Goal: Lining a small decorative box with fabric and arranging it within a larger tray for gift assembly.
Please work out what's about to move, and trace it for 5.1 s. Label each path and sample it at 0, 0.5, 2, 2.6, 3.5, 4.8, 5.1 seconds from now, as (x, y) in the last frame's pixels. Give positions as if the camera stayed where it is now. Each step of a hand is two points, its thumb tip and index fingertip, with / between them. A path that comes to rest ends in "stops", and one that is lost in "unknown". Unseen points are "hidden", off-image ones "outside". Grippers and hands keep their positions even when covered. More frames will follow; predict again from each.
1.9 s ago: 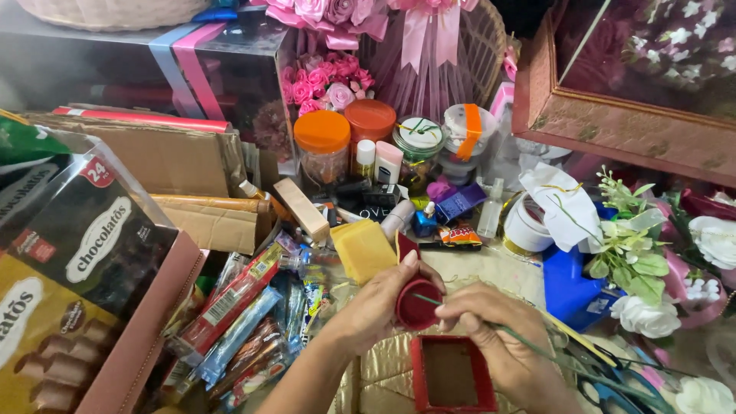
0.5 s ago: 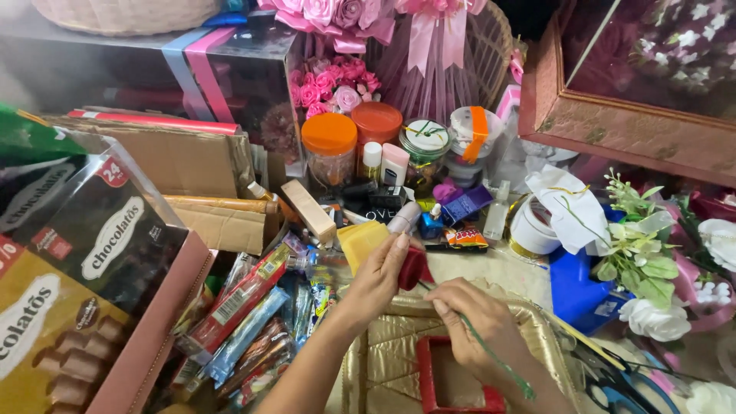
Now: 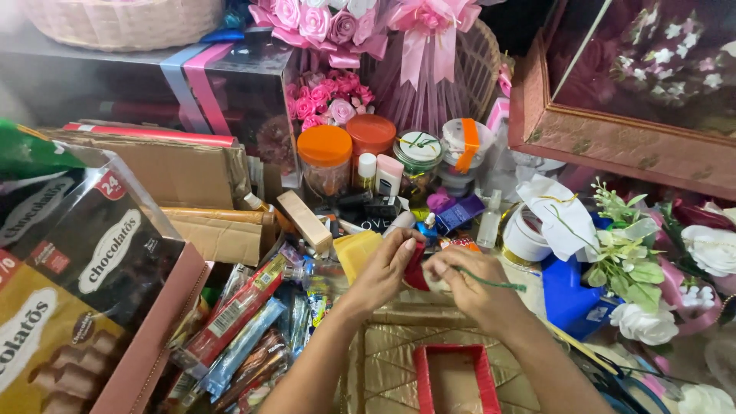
small round red box: (414, 265) (415, 263) (412, 264) (411, 255) (401, 254) stops
green floral wire stem: (483, 282) (485, 282) (492, 286) (493, 302) (497, 303) (506, 315) (506, 314)
left hand: (411, 240)/(425, 242) (408, 245)/(423, 235) (402, 234)/(427, 247) (398, 230)/(421, 240) (388, 240)/(407, 231) (384, 228)/(403, 234) (386, 229)/(406, 235)
right hand: (433, 266)/(426, 277) (441, 260)/(425, 270) (445, 275)/(434, 295) (447, 274)/(431, 278) (443, 279)/(425, 284) stops

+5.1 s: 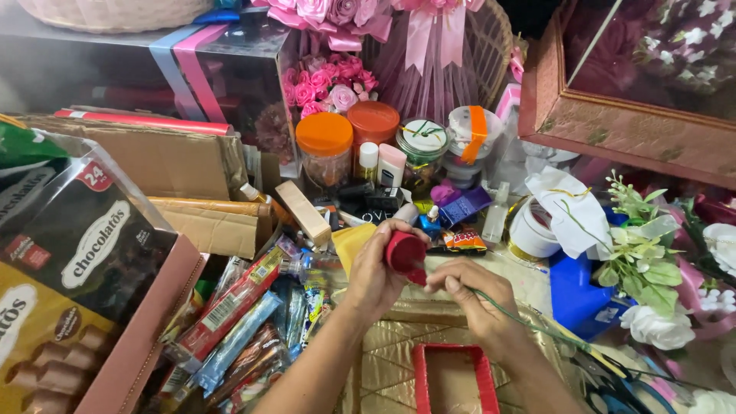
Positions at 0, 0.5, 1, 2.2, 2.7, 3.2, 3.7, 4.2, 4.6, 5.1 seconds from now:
small round red box: (406, 253) (405, 254) (403, 253) (411, 263) (413, 266) (414, 265) (411, 260) (420, 265) (425, 266) (416, 257)
green floral wire stem: (512, 319) (517, 306) (517, 325) (510, 326) (502, 329) (495, 325) (509, 320) (497, 337) (494, 335) (483, 341)
left hand: (388, 225)/(409, 232) (390, 228)/(406, 233) (387, 226)/(404, 230) (398, 230)/(418, 241) (404, 234)/(420, 246) (403, 234)/(423, 245) (392, 223)/(420, 239) (398, 228)/(428, 246) (403, 230)/(432, 248) (395, 223)/(423, 239)
right hand: (447, 278)/(426, 285) (450, 276)/(430, 289) (447, 281)/(426, 288) (446, 289)/(423, 291) (443, 292)/(432, 307) (446, 288)/(433, 303) (458, 279)/(436, 284) (454, 281)/(440, 284) (451, 287)/(433, 280) (447, 291)/(436, 291)

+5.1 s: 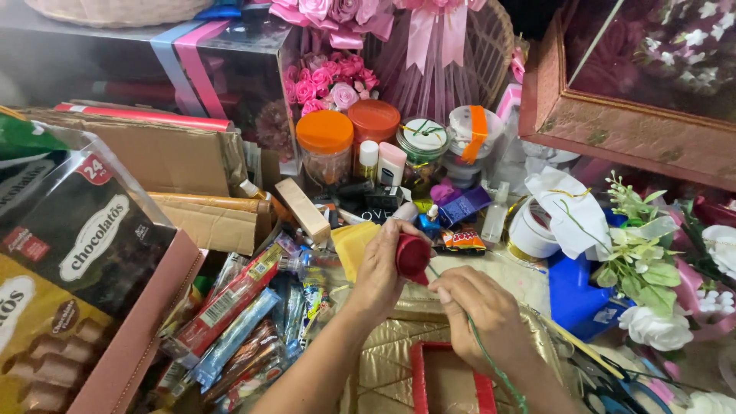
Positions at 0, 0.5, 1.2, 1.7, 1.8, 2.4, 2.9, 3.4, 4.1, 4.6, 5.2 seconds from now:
green floral wire stem: (478, 340) (491, 336) (483, 341) (504, 330) (496, 337) (515, 327) (512, 338) (520, 331) (497, 334) (492, 327) (493, 325)
left hand: (392, 222)/(420, 238) (386, 222)/(413, 233) (392, 227)/(417, 236) (387, 226)/(412, 235) (387, 226)/(412, 235) (390, 224)/(415, 233) (387, 223)/(416, 236) (377, 224)/(410, 231) (394, 228)/(426, 240) (394, 222)/(425, 239) (391, 219)/(424, 242)
right hand: (443, 290)/(432, 289) (443, 289)/(425, 289) (444, 291)/(429, 296) (446, 294)/(424, 303) (445, 292)/(426, 299) (460, 286)/(434, 295) (454, 289)/(431, 296) (458, 287)/(432, 299) (460, 285)/(443, 285) (451, 287)/(437, 290) (450, 284)/(435, 284)

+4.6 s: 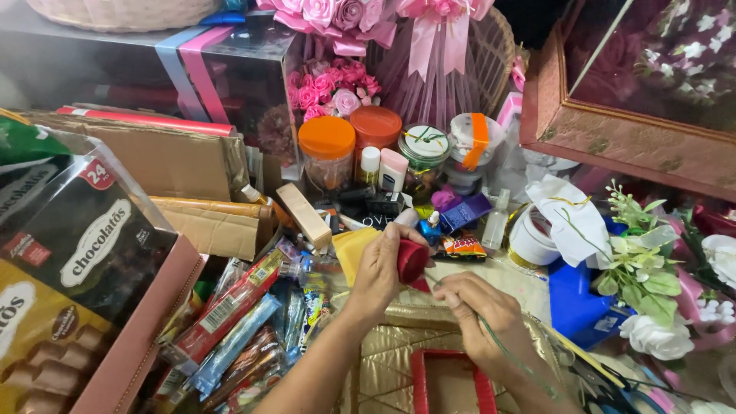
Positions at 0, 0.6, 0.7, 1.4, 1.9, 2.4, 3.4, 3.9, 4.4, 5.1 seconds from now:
small round red box: (412, 261) (410, 263) (412, 264) (409, 263) (410, 262) (409, 266) (416, 272) (413, 267) (411, 273) (440, 288)
green floral wire stem: (491, 332) (492, 330) (491, 336) (505, 337) (510, 324) (492, 330) (498, 335) (544, 309) (485, 283) (452, 288)
left hand: (394, 227)/(425, 244) (391, 224)/(424, 247) (393, 225)/(424, 249) (392, 224)/(422, 253) (393, 226)/(424, 251) (391, 222)/(425, 255) (380, 225)/(434, 259) (426, 248)/(425, 252) (401, 232)/(431, 258) (419, 238)/(455, 252)
right hand: (451, 291)/(436, 295) (450, 288)/(435, 288) (450, 289)/(436, 290) (443, 295)/(430, 308) (447, 291)/(431, 306) (451, 286)/(436, 290) (454, 302)/(428, 297) (497, 265)/(477, 263) (512, 274)/(510, 248) (439, 315)/(439, 254)

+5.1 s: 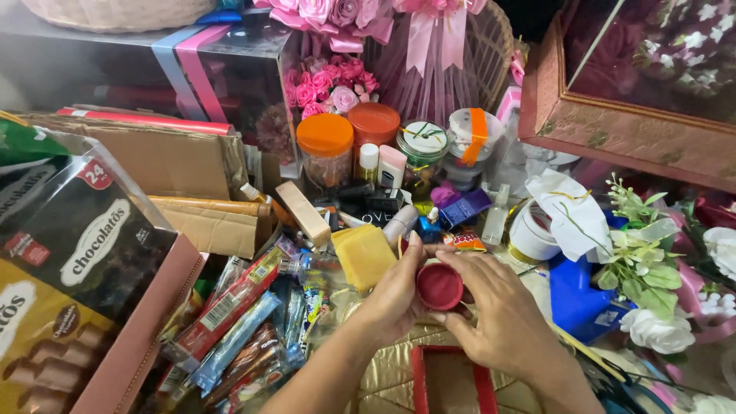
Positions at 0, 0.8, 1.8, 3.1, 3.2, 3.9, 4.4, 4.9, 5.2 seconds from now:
small round red box: (439, 286) (475, 261) (450, 287) (472, 259) (472, 267) (442, 278) (441, 281) stops
dark red fabric scrap: (401, 245) (418, 271) (420, 269) (395, 261) stops
folded yellow cloth: (362, 254) (362, 254) (362, 254) (362, 254) (362, 254) (376, 262) (339, 272) stops
bunch of wrapped snack bars: (235, 322) (235, 322) (235, 322) (235, 322) (235, 322) (235, 322) (235, 322) (235, 322) (241, 352)
left hand: (418, 236)/(454, 250) (457, 267)/(446, 271) (454, 269)/(448, 259) (359, 232)/(342, 169) (358, 229)/(351, 193) (374, 264)/(363, 236) (419, 286)/(408, 232) (337, 393)/(327, 324) (274, 397)/(226, 341)
right hand: (438, 313)/(438, 252) (455, 284)/(489, 257) (445, 313)/(454, 267) (467, 277)/(490, 253) (468, 279)/(487, 257) (434, 284)/(435, 253) (446, 263)/(427, 239) (336, 277)/(303, 244) (237, 303)/(218, 289)

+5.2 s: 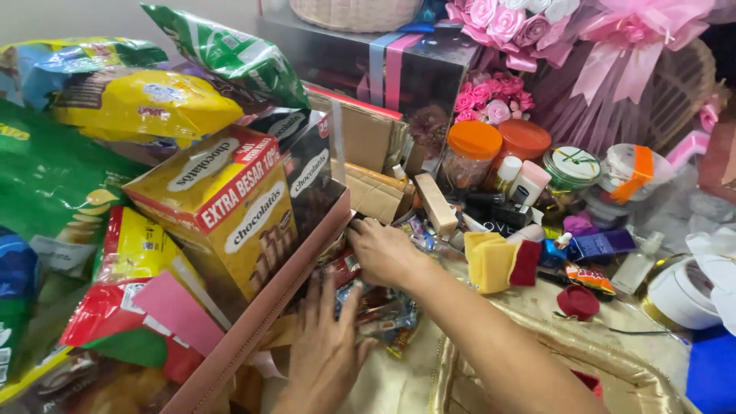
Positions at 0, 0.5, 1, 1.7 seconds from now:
bunch of wrapped snack bars: (366, 297) (370, 292) (365, 293) (368, 277)
left hand: (377, 344)/(358, 283) (380, 358)/(377, 306) (386, 356)/(388, 313) (372, 336)/(371, 285)
right hand: (368, 259)/(355, 243) (390, 277)/(380, 262) (386, 277)/(386, 270) (448, 311)/(435, 295)

